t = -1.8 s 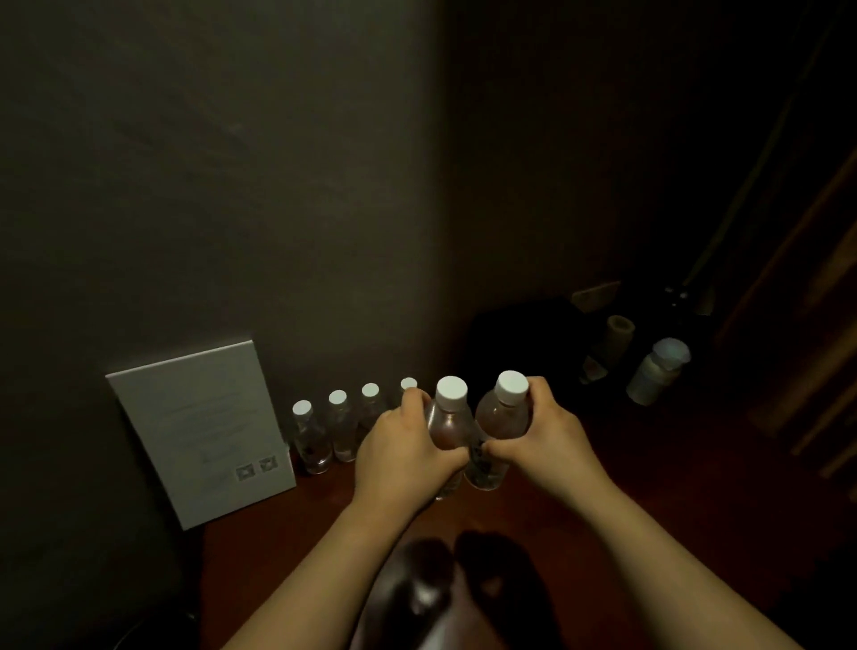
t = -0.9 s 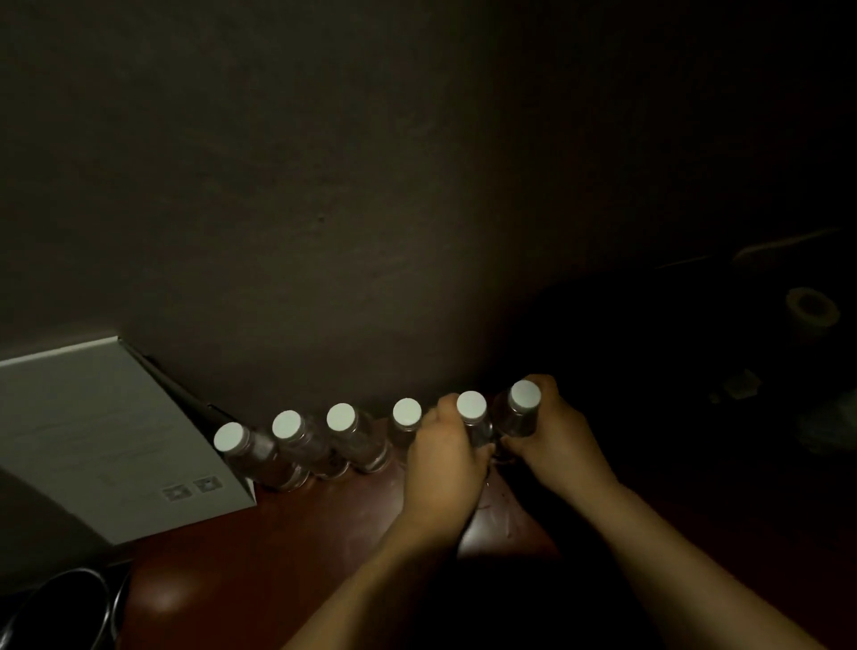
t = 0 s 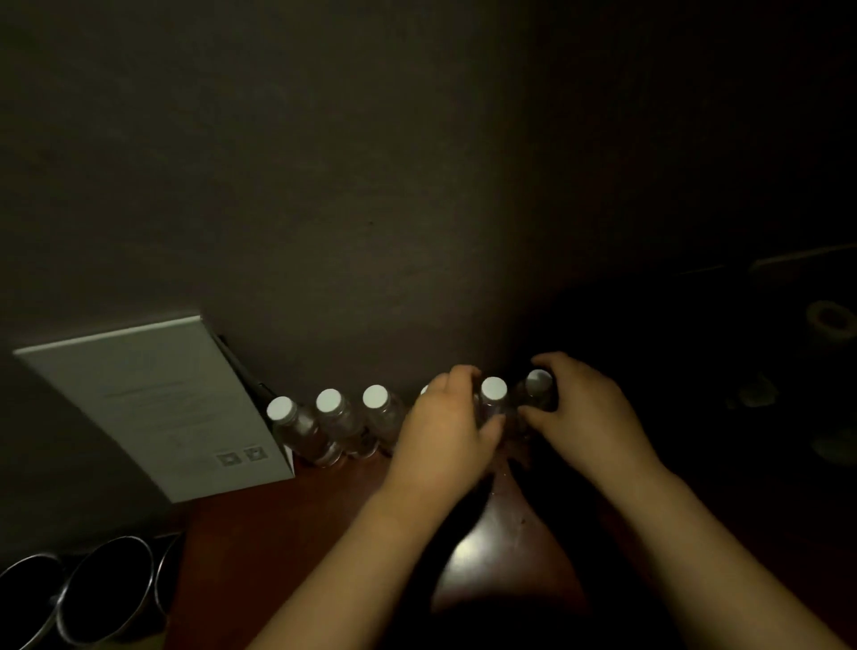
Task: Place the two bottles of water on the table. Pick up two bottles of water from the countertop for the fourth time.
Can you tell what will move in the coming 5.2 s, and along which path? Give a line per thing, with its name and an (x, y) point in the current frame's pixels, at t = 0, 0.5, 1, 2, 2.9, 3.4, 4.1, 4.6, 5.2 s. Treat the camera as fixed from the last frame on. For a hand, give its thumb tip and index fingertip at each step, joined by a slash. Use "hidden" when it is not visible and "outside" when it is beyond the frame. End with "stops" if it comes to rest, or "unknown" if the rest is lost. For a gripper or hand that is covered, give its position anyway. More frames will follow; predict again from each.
left hand: (500, 415)/(476, 365) outside unknown
right hand: (523, 411)/(534, 358) outside unknown

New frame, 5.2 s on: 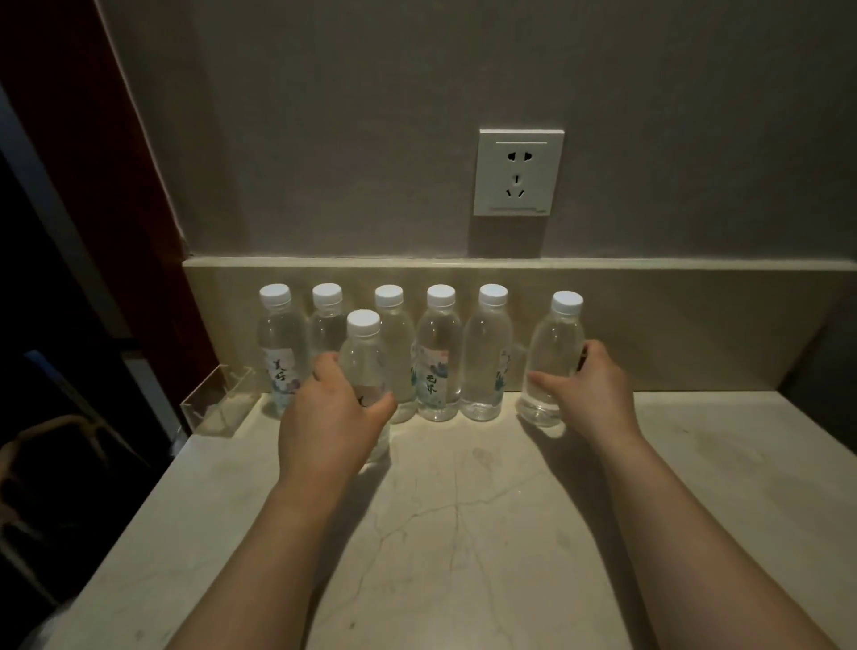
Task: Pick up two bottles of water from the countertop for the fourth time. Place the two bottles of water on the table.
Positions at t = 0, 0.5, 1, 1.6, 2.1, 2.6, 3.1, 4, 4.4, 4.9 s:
clear water bottle with white cap: (366, 382) (577, 359) outside hidden hidden hidden hidden hidden hidden outside
clear water bottle with white cap: (553, 359) (745, 410) hidden hidden hidden hidden hidden hidden hidden outside
left hand: (392, 386)/(336, 357) (612, 387)/(567, 320) unknown
right hand: (530, 373)/(563, 359) (701, 423)/(762, 404) unknown

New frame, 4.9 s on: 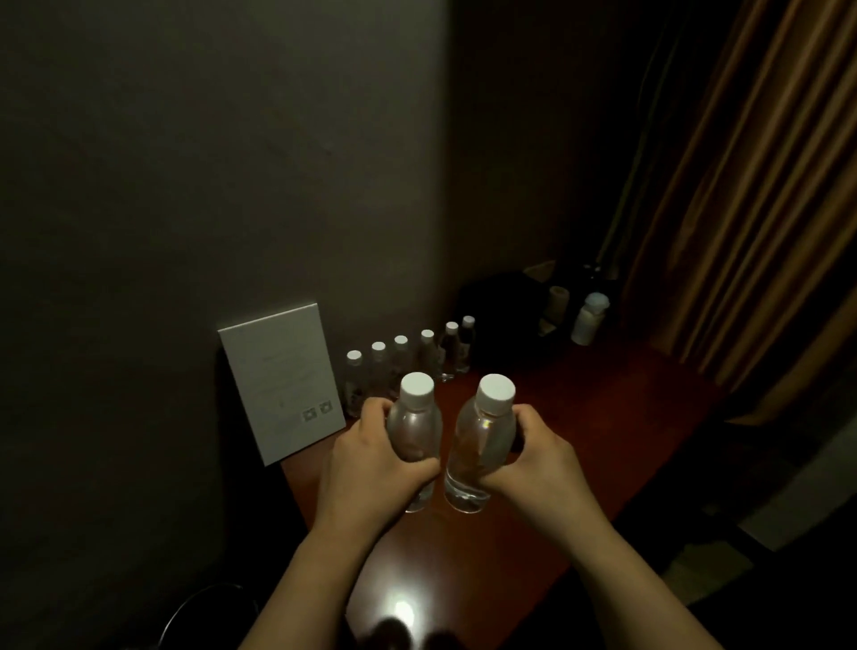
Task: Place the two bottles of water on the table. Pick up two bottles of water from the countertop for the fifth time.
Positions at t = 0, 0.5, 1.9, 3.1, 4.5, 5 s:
clear water bottle with white cap: (415, 440) (390, 374) (375, 386) hidden hidden hidden
clear water bottle with white cap: (481, 444) (423, 376) (396, 375) hidden hidden hidden
left hand: (441, 463)/(400, 415) (413, 383)/(378, 368) (371, 398)/(334, 384) unknown
right hand: (462, 476)/(485, 426) (416, 397)/(425, 369) (397, 386)/(399, 354) unknown

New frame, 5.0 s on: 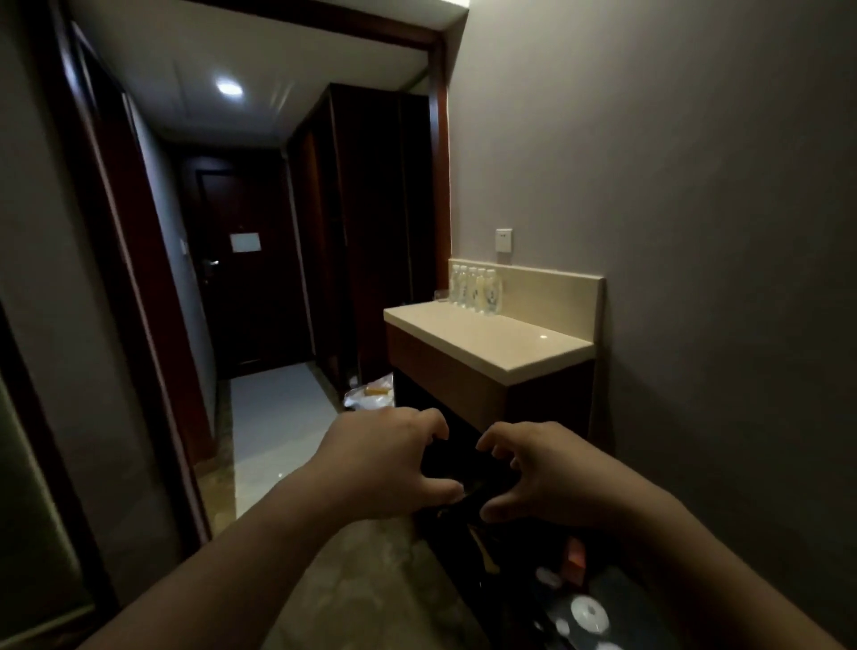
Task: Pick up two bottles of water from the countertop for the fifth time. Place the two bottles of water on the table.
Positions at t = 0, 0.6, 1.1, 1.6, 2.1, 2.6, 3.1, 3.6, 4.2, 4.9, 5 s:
clear water bottle with white cap: (481, 291) (481, 291) (481, 291) (481, 291) (482, 288) (477, 288) (478, 279) (488, 319) (804, 595) hidden hidden
clear water bottle with white cap: (491, 292) (491, 292) (491, 292) (491, 292) (491, 292) (484, 291) (481, 287) (466, 333) (729, 647) hidden hidden
left hand: (469, 486)/(453, 429) (416, 327)/(415, 311) (440, 292)/(441, 278) (478, 287)/(475, 278) (484, 286)/(480, 277) (479, 286)/(478, 275) (470, 277)/(481, 265) (472, 316)/(493, 294) (756, 574)/outside unknown
right hand: (485, 509)/(470, 442) (423, 339)/(426, 318) (442, 308)/(452, 294) (476, 297)/(490, 288) (482, 292)/(497, 288) (477, 292)/(490, 287) (474, 290)/(487, 282) (467, 332)/(474, 325) (707, 604)/outside unknown

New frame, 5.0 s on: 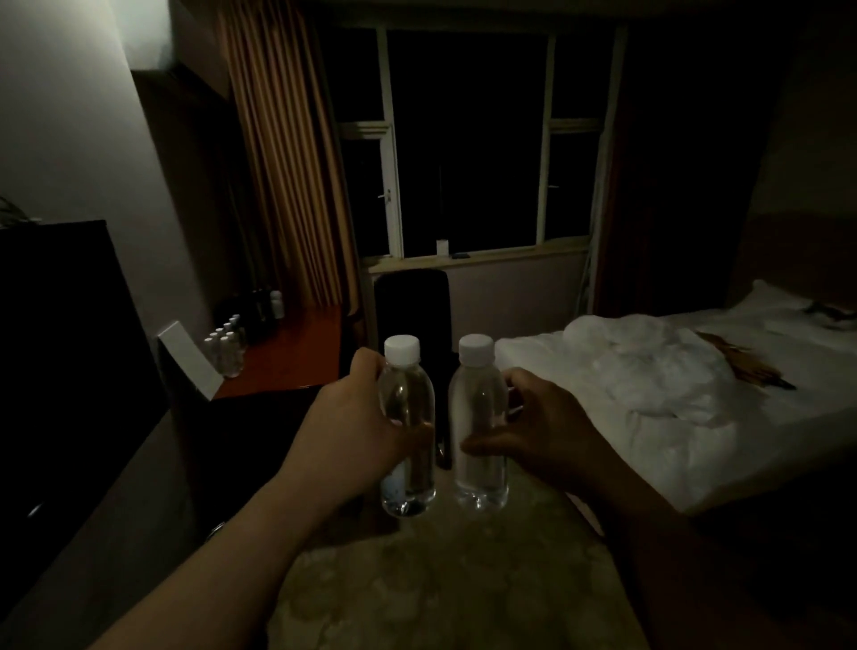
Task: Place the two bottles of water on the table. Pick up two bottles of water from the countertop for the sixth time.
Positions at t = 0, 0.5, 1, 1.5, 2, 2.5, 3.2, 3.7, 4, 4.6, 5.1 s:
clear water bottle with white cap: (406, 426) (342, 315) (313, 288) (311, 279) (281, 296) (251, 331) (237, 363) (237, 365) (237, 365) hidden hidden
clear water bottle with white cap: (479, 423) (374, 302) (334, 273) (331, 262) (299, 273) (265, 301) (247, 335) (248, 327) (248, 327) hidden hidden
left hand: (432, 429)/(398, 378) (353, 306)/(336, 282) (318, 279)/(307, 263) (321, 269)/(308, 260) (293, 278)/(278, 275) (262, 308)/(245, 309) (245, 334)/(233, 337) (247, 324)/(229, 327) (250, 304)/(236, 309) (338, 288)/(331, 290) (411, 298)/(414, 304)
right hand: (461, 442)/(477, 389) (367, 309)/(374, 290) (331, 281)/(336, 267) (330, 269)/(328, 258) (299, 280)/(296, 271) (269, 306)/(263, 301) (250, 337)/(242, 335) (252, 323)/(238, 319) (252, 303)/(237, 300) (335, 290)/(321, 292) (401, 301)/(394, 303)

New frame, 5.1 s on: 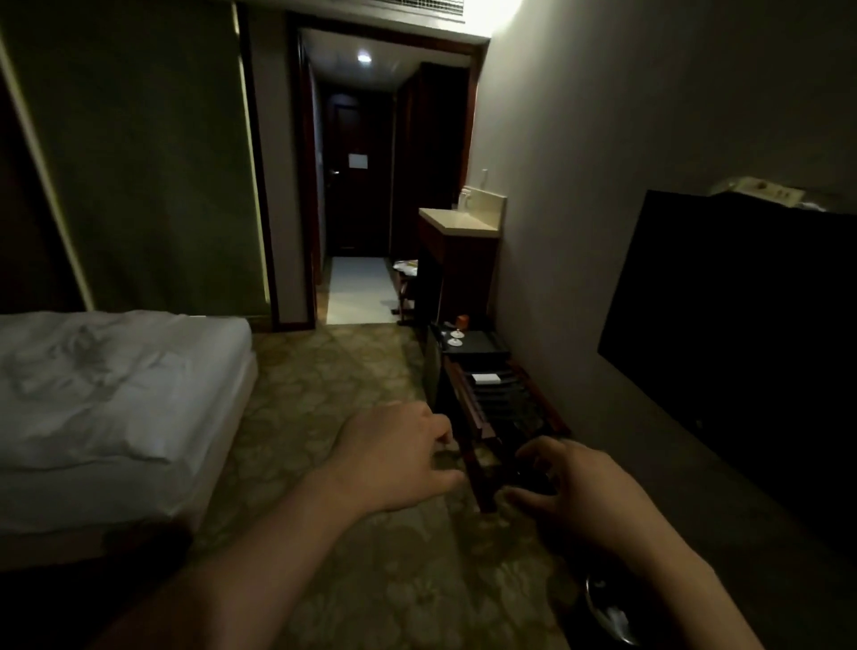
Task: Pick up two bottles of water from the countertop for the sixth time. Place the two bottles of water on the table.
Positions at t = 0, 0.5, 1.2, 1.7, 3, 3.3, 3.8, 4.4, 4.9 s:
clear water bottle with white cap: hidden hidden (465, 202) (465, 202) (465, 202) (465, 202) (466, 202) (464, 199) (447, 192)
clear water bottle with white cap: hidden hidden (467, 203) (467, 203) (467, 203) (467, 203) (467, 203) (464, 201) (440, 195)
left hand: (469, 469)/(456, 433) (447, 296)/(435, 289) (385, 229)/(377, 228) (400, 216)/(395, 215) (434, 196)/(436, 194) (449, 195)/(451, 193) (465, 197)/(467, 194) (462, 195)/(467, 189) (442, 191)/(449, 184)
right hand: (500, 492)/(509, 457) (455, 305)/(462, 301) (390, 235)/(395, 234) (400, 219)/(406, 214) (438, 196)/(444, 196) (453, 196)/(459, 196) (462, 199)/(472, 198) (460, 197)/(467, 195) (440, 192)/(442, 189)

